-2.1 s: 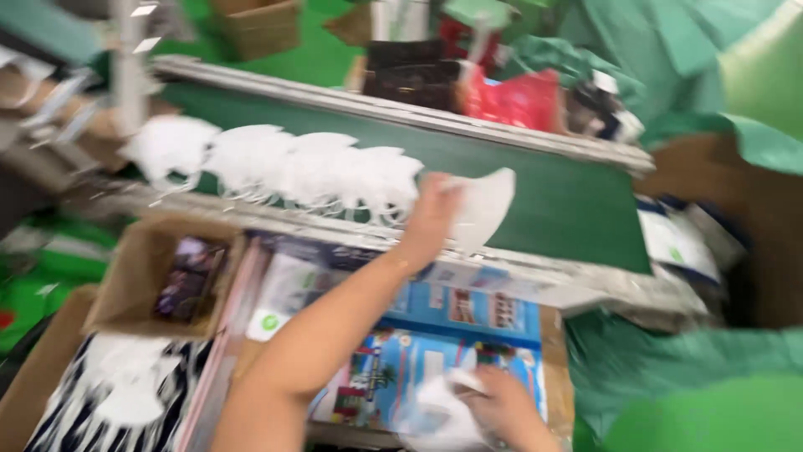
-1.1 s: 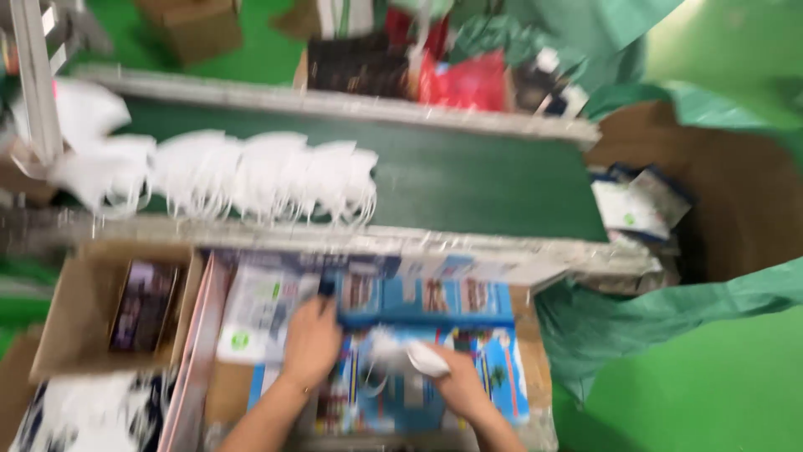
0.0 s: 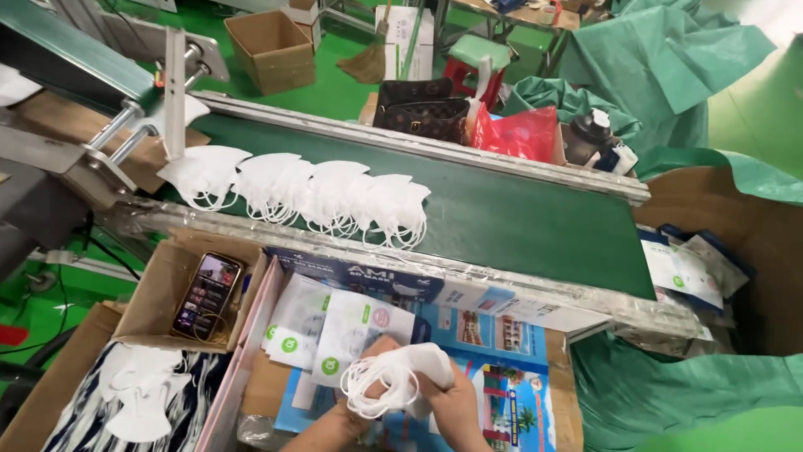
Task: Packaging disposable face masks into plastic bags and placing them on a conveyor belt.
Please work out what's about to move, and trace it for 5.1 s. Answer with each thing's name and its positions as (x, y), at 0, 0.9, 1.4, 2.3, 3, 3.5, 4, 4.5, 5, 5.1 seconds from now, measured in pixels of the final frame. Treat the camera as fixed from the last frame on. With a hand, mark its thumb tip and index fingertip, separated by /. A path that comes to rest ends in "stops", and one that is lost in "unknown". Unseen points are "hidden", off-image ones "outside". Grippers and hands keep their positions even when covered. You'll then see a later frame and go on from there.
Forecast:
stack of white face masks: (394, 207) (394, 207) (394, 207) (501, 240) (444, 378) (471, 364) (413, 375) (435, 371) hidden hidden
white and navy plastic mask bag: (361, 339) (414, 383) (437, 405) (676, 269) stops
white and navy plastic mask bag: (297, 320) (297, 320) (297, 320) (297, 320) (297, 320) (317, 324) (386, 329) (433, 372) (444, 365) (454, 369)
left hand: (418, 380)/(408, 356) (421, 358)/(421, 360) (435, 389)/(433, 379) (479, 259)/(485, 238) (435, 406)/(456, 353) (356, 345)/(351, 331) (406, 359)/(403, 353) (422, 352)/(420, 326) (414, 341)/(412, 343) (418, 355)/(410, 350)
right hand: (415, 378)/(421, 361) (428, 411)/(428, 393) (439, 394)/(437, 387) (524, 365)/(535, 340) (437, 397)/(444, 375) (476, 382)/(477, 364) (423, 383)/(426, 363) (429, 392)/(429, 377) (430, 413)/(429, 389) (437, 400)/(439, 380)

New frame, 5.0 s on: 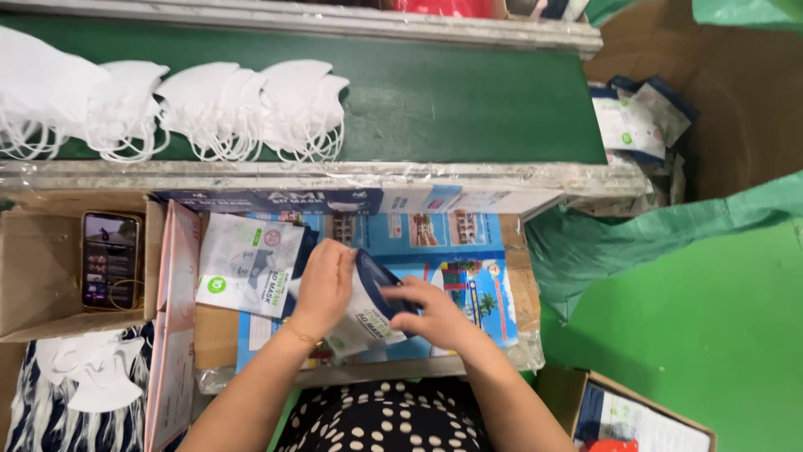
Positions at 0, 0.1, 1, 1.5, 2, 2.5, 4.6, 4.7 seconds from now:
stack of white face masks: (302, 104) (302, 104) (308, 92) (403, 249) (386, 296) (391, 284) (508, 357) (442, 272)
white and navy plastic mask bag: (368, 308) (374, 314) (627, 122) stops
left hand: (359, 261)/(358, 263) (367, 274)/(358, 271) (312, 120)/(304, 95) (375, 257)/(382, 234) (378, 287)/(389, 258) (371, 272)/(377, 248) (305, 271)/(297, 244) (307, 274)/(295, 247)
right hand: (392, 324)/(387, 302) (395, 312)/(394, 293) (474, 263)/(464, 251) (415, 265)/(432, 225) (409, 280)/(404, 254) (405, 271)/(410, 253) (484, 295)/(458, 296) (447, 277)/(447, 271)

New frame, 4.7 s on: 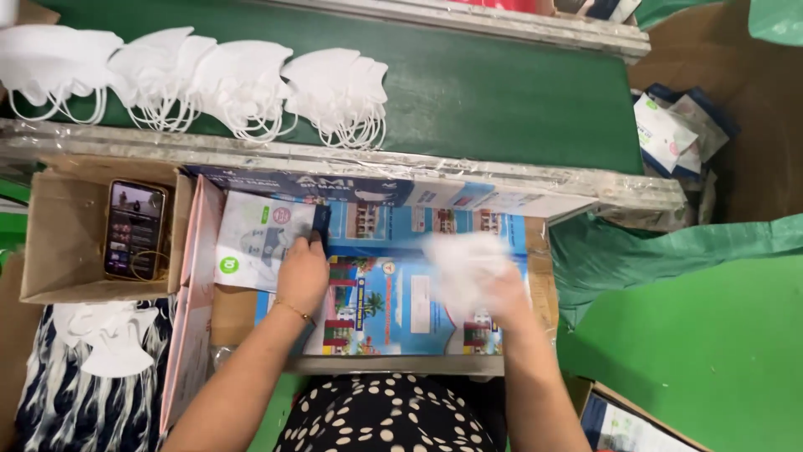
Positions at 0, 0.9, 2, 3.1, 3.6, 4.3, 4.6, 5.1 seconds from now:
stack of white face masks: (467, 270) (415, 262) hidden hidden hidden hidden hidden hidden
stack of white face masks: (338, 90) (338, 90) (338, 90) (385, 93) (405, 269) (460, 250) (409, 273) (414, 295)
white and navy plastic mask bag: (270, 242) (352, 250) (394, 294) (663, 144) stops
white and navy plastic mask bag: hidden (300, 253) (300, 253) (300, 253) (300, 253) (268, 240) (266, 243) (272, 246)
left hand: (325, 259)/(315, 231) (386, 272)/(378, 272) (379, 245)/(377, 242) (376, 126)/(372, 107) (384, 296)/(402, 242) (312, 260)/(310, 239) (309, 255)/(304, 241) (307, 249)/(297, 247)
right hand: (469, 275)/(469, 269) (403, 266)/(417, 256) (413, 304)/(416, 285) (482, 262)/(487, 237) (402, 296)/(419, 255) (468, 275)/(459, 251) (431, 289)/(416, 265) (441, 280)/(442, 261)

